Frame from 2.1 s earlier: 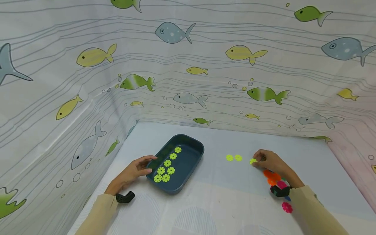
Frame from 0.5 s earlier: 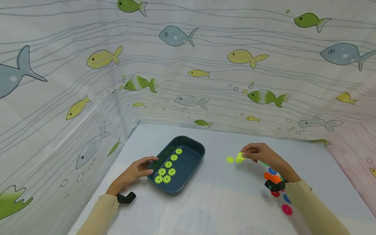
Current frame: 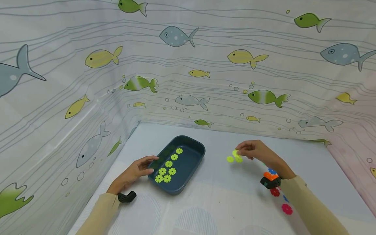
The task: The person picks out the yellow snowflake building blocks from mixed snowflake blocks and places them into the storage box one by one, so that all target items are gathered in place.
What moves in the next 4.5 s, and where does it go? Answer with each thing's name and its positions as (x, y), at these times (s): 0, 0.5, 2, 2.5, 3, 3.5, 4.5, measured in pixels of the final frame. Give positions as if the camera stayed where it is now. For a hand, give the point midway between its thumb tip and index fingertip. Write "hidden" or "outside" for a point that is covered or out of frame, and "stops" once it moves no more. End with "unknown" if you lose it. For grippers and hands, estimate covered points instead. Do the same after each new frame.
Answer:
yellow snowflake block: (236, 153) (228, 152) (209, 153) (200, 154) (192, 156) (186, 157) (177, 164)
right hand: (235, 152) (228, 151) (207, 151) (197, 153) (189, 155) (183, 155) (172, 163)

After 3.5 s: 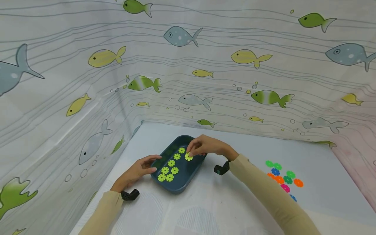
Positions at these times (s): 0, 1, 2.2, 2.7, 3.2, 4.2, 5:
yellow snowflake block: (189, 157) (180, 163) stops
right hand: (185, 155) (175, 162) (172, 159) (175, 160) (174, 160) (189, 149) (214, 154)

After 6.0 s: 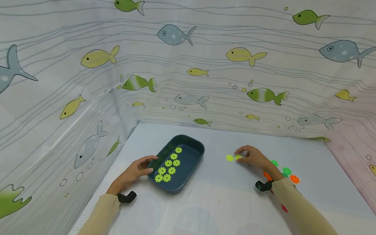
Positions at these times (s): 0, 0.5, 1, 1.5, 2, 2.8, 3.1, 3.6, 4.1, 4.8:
yellow snowflake block: (238, 157) (238, 157) (239, 158) (239, 159) (240, 159) (235, 155) (234, 152) (228, 148) (223, 145) (214, 145)
right hand: (233, 158) (234, 159) (235, 160) (235, 161) (237, 161) (233, 154) (232, 152) (225, 147) (221, 145) (211, 145)

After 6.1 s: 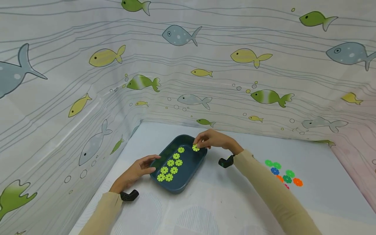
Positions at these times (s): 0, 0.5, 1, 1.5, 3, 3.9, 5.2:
yellow snowflake block: (196, 148) (191, 151) (185, 155) stops
right hand: (192, 146) (187, 149) (180, 154) (178, 155) (177, 156) (177, 156) (203, 146)

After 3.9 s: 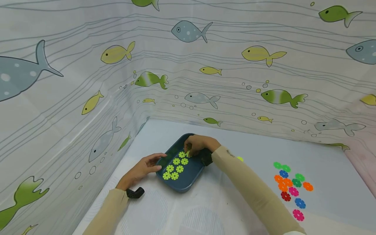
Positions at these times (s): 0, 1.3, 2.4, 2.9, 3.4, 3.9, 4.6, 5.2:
yellow snowflake block: (240, 159) (240, 159) (240, 159) (239, 159) (241, 160) (243, 159) (239, 153) (234, 150)
right hand: (184, 156) (210, 147) (235, 158) (236, 159) (238, 161) (239, 159) (236, 152) (230, 150)

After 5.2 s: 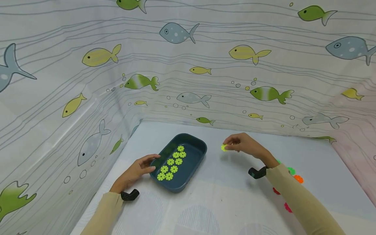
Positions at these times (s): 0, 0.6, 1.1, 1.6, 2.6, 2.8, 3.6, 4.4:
yellow snowflake block: (224, 148) (216, 145) (210, 143) (203, 142) (189, 145) (186, 147) stops
right hand: (222, 147) (213, 145) (207, 143) (199, 142) (184, 144) (181, 145) (180, 149) (182, 149)

